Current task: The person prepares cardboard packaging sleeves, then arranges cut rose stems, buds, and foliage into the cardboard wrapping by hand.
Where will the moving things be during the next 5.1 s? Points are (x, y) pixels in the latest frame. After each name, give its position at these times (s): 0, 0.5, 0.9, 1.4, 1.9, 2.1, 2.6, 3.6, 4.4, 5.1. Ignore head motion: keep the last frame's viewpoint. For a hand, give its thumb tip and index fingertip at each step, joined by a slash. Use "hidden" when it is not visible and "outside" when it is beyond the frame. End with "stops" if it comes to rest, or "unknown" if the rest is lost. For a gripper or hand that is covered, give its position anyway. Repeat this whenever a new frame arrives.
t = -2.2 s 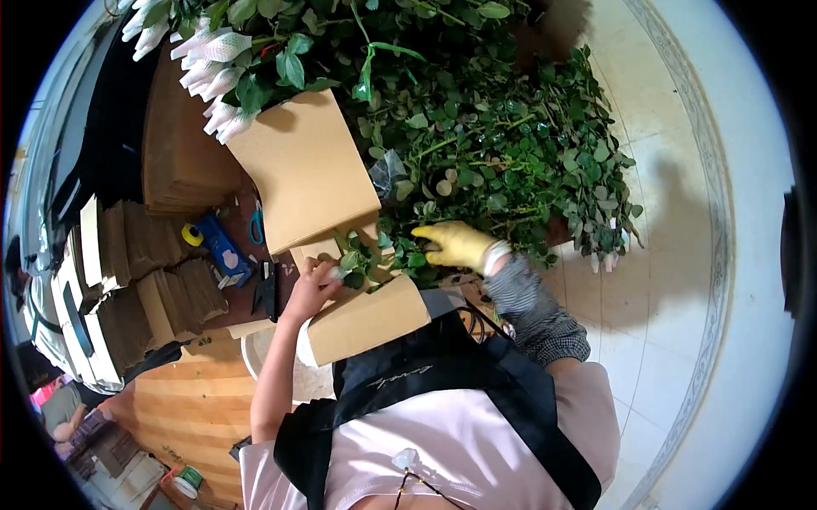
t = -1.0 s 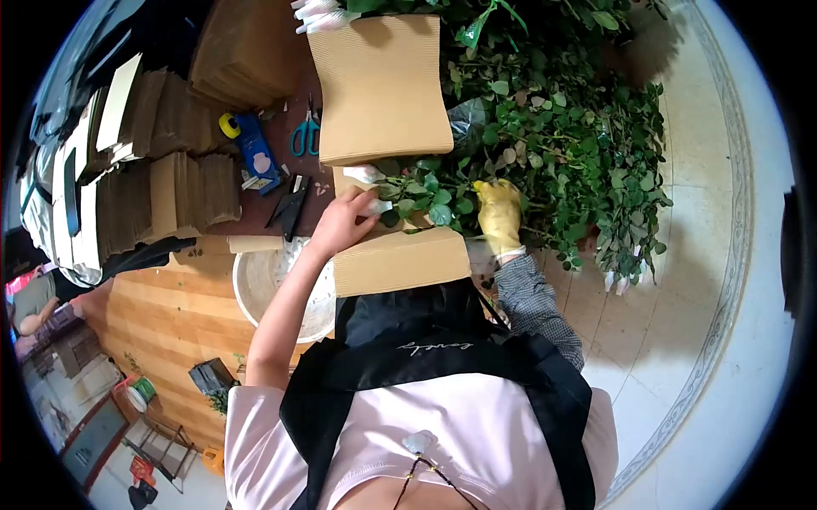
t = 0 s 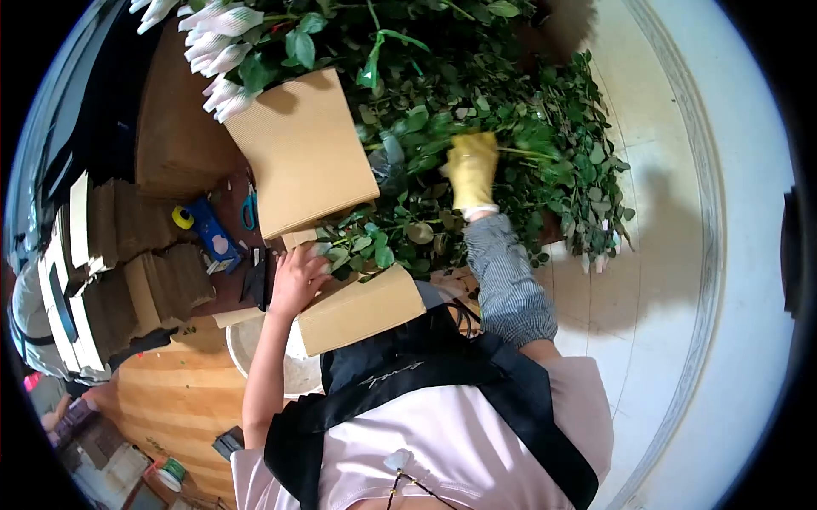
pink rose with leafy stem: (460, 144) (416, 233) (394, 239) (395, 113) (401, 124) (401, 124) (401, 124) (401, 124) (401, 124) (407, 136)
pink rose with leafy stem: hidden hidden hidden hidden (489, 135) (506, 141) (385, 229) (393, 230) hidden hidden
pink rose with leafy stem: hidden hidden hidden hidden hidden hidden hidden (471, 146) (388, 226) (396, 224)
left hand: (325, 278)/(323, 261) (324, 274)/(322, 257) (328, 277)/(315, 249) (328, 274)/(323, 258) (329, 274)/(322, 258) (329, 273)/(323, 258) (329, 280)/(316, 253) (324, 283)/(315, 266) (320, 275)/(310, 245) (315, 274)/(311, 245)
right hand: (457, 148)/(460, 143) (474, 227)/(461, 216) (450, 229)/(436, 219) (452, 119)/(453, 102) (531, 137)/(522, 128) (555, 177)/(545, 157) (428, 227)/(429, 224) (485, 151)/(485, 148) (421, 221)/(417, 218) (444, 136)/(445, 123)

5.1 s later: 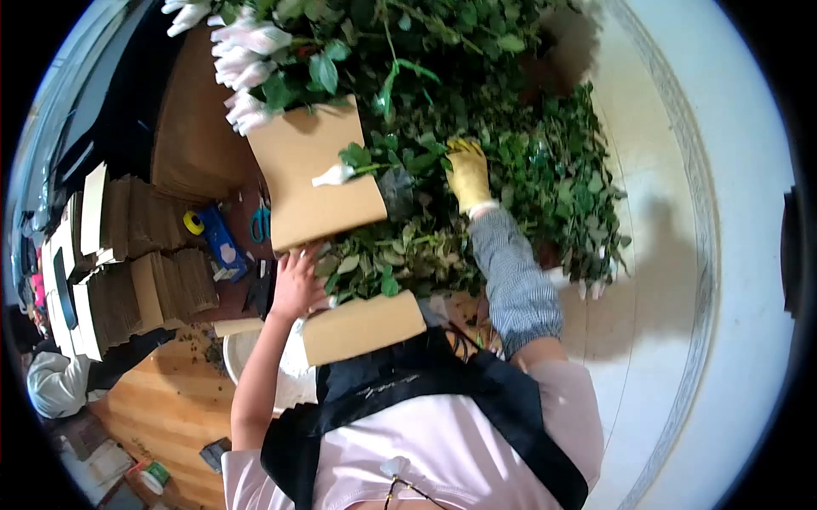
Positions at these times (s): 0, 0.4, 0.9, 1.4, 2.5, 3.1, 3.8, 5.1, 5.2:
pink rose with leafy stem: hidden hidden (400, 279) (378, 286) (362, 284) (362, 284) (362, 284) (362, 284) hidden
pink rose with leafy stem: (415, 162) (410, 202) (387, 238) (369, 239) (369, 239) (369, 239) (383, 228) (363, 242) (363, 242)
bunch of white foam net sleeves: hidden hidden (329, 301) (324, 299) (311, 284) (290, 269) (279, 289) hidden hidden
left hand: (320, 289)/(318, 261) (325, 289)/(316, 255) (326, 288)/(319, 262) (315, 301)/(310, 307) (300, 286)/(299, 289) (283, 277)/(281, 279) (280, 278)/(279, 279) (312, 295)/(307, 283) (319, 297)/(311, 283)
right hand: (451, 164)/(451, 151) (467, 228)/(463, 215) (427, 248)/(423, 237) (353, 293)/(357, 288) (345, 274)/(349, 269) (346, 257)/(355, 255) (348, 250)/(353, 247) (334, 300)/(340, 281) (337, 300)/(341, 281)

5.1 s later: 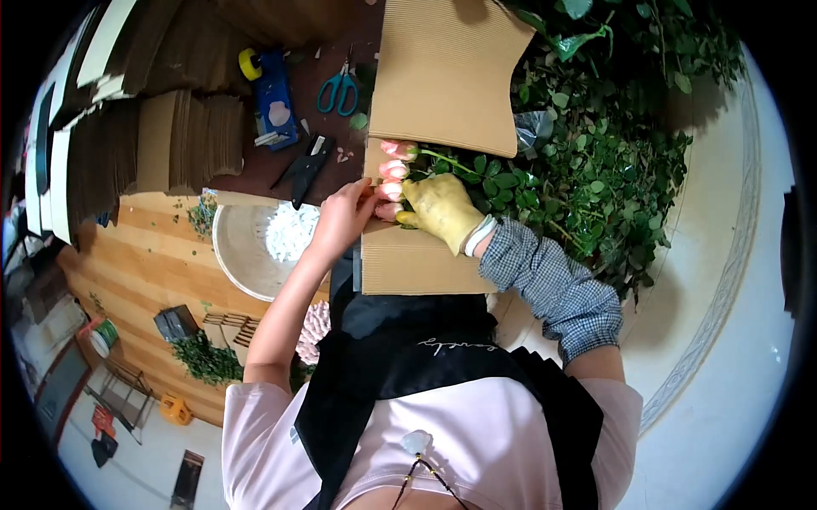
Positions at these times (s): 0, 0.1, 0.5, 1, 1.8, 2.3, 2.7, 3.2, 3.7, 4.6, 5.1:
large corrugated cardboard sheet: (448, 74) (448, 74) (448, 74) (448, 74) (448, 74) (448, 74) (471, 73) (439, 228) (427, 233) (416, 251) (416, 211)
small cardboard divider: (156, 142) (156, 142) (156, 142) (156, 142) (156, 142) (156, 142) (156, 142) (156, 142) (159, 130) (398, 209) (410, 186)
pink rose with leafy stem: (485, 176) (485, 176) (485, 176) (481, 183) (469, 181) (489, 185) (489, 185) hidden hidden hidden hidden
left hand: (380, 202)/(376, 185) (390, 209)/(387, 189) (395, 214)/(392, 197) (395, 172)/(382, 146) (394, 172)/(383, 154) (411, 204)/(398, 180) (412, 207)/(400, 189) (324, 198)/(323, 195) (177, 157)/(157, 135) (413, 204)/(401, 200) (427, 225)/(416, 222)
right hand: (402, 216)/(416, 198) (404, 217)/(416, 197) (419, 183)/(419, 175) (422, 174)/(424, 163) (416, 172)/(416, 161) (439, 174)/(433, 142) (585, 121)/(571, 87) (425, 203)/(412, 162) (426, 209)/(412, 162) (412, 214)/(411, 158) (403, 209)/(405, 159)

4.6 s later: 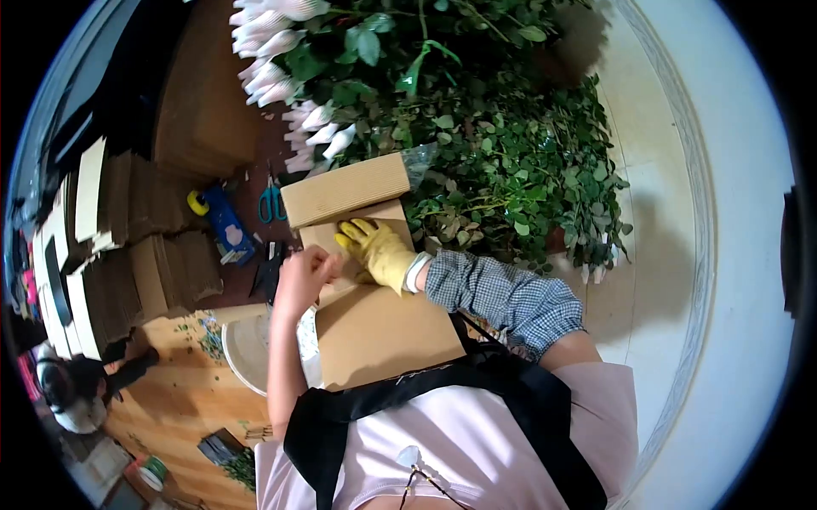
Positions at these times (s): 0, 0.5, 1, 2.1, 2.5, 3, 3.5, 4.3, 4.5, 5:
large corrugated cardboard sheet: (379, 306) (365, 272) (378, 268) (371, 282) stops
small cardboard divider: (334, 275) (333, 255) (332, 245) (325, 238) stops
pink rose with leafy stem: hidden hidden hidden hidden hidden (484, 132) (450, 208) (422, 243) (414, 245) (414, 245)
left hand: (341, 266)/(336, 267) (360, 279)/(353, 280) (364, 275)/(348, 261) (342, 253)/(345, 252) (353, 288)/(352, 257) (355, 277)/(346, 257) (344, 271)/(347, 257) (350, 284)/(341, 259) stops
right hand: (359, 276)/(339, 232) (352, 275)/(337, 235) (460, 231)/(466, 207) (464, 246)/(460, 242) (451, 167)/(450, 147) (511, 136)/(504, 129) (524, 231)/(513, 215) (435, 236)/(435, 215) (440, 237)/(442, 224) (442, 124)/(445, 106)

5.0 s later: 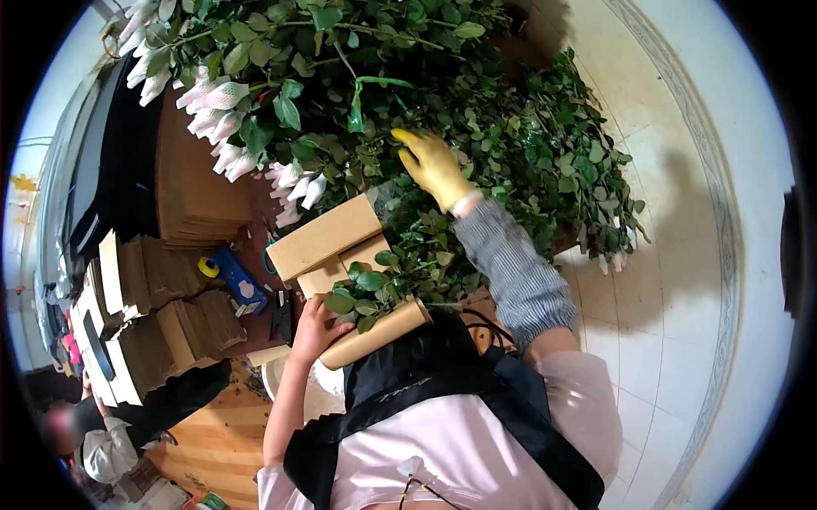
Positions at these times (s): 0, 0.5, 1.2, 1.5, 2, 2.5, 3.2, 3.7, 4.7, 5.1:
pink rose with leafy stem: hidden (357, 165) (389, 268) (398, 273) (398, 268) (398, 268) hidden hidden hidden hidden
pink rose with leafy stem: hidden hidden hidden hidden (377, 144) (420, 139) (392, 254) (395, 243) hidden hidden
left hand: (350, 325)/(338, 303) (350, 325)/(339, 305) (347, 324)/(335, 308) (342, 314)/(331, 303) (339, 315)/(333, 296) (338, 314)/(331, 298) (338, 312)/(324, 288) stops
right hand: (401, 153)/(399, 134) (379, 156)/(375, 155) (414, 264)/(416, 263) (419, 276)/(412, 261) (385, 140)/(383, 135) (434, 142)/(430, 138) (411, 245)/(414, 249) (399, 168)/(398, 153) (420, 238)/(410, 219) (427, 257)/(427, 252)

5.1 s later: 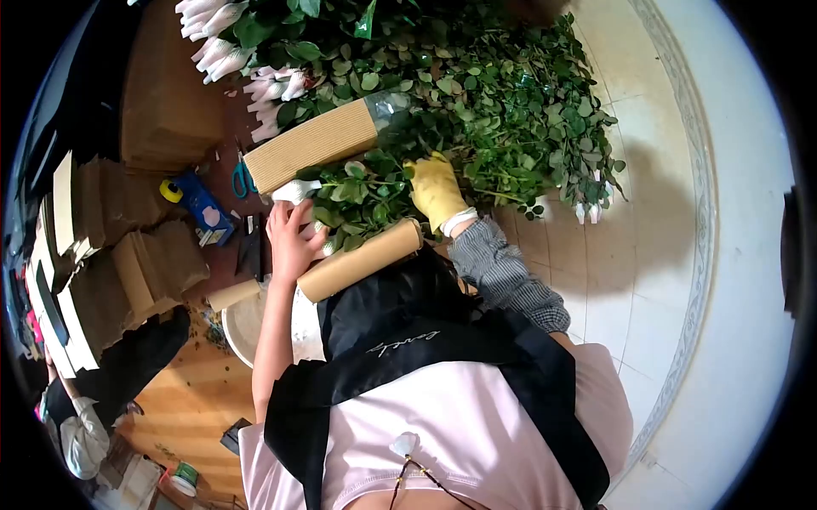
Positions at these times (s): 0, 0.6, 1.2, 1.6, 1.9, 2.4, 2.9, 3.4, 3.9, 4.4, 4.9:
pink rose with leafy stem: hidden (392, 214) (385, 216) (372, 215) stops
pink rose with leafy stem: (383, 175) (363, 166) (363, 166) (363, 166) (363, 166) (363, 166) (363, 166) (369, 163) (371, 160) (372, 162) (343, 174)
bunch of white foam net sleeves: hidden (326, 245) (317, 247) (311, 227) (309, 226) (240, 242) (299, 212) (297, 199) (284, 263) (264, 224) hidden
left hand: (320, 230)/(307, 202) (321, 231)/(304, 204) (298, 257)/(299, 258) (308, 232)/(300, 232) (300, 237)/(295, 244) (242, 241)/(242, 242) (289, 218)/(290, 218) (290, 204)/(285, 203) (271, 234)/(272, 238) (259, 239)/(262, 245) (268, 270)/(266, 268)
right hand: (417, 179)/(416, 175) (403, 181)/(397, 145) (353, 228)/(353, 225) (330, 225)/(338, 213) (340, 216)/(343, 207) (337, 216)/(340, 207) (328, 201)/(333, 193) (332, 189)/(341, 184) (334, 184)/(339, 178) (335, 178)/(338, 174) (318, 219)/(312, 207)

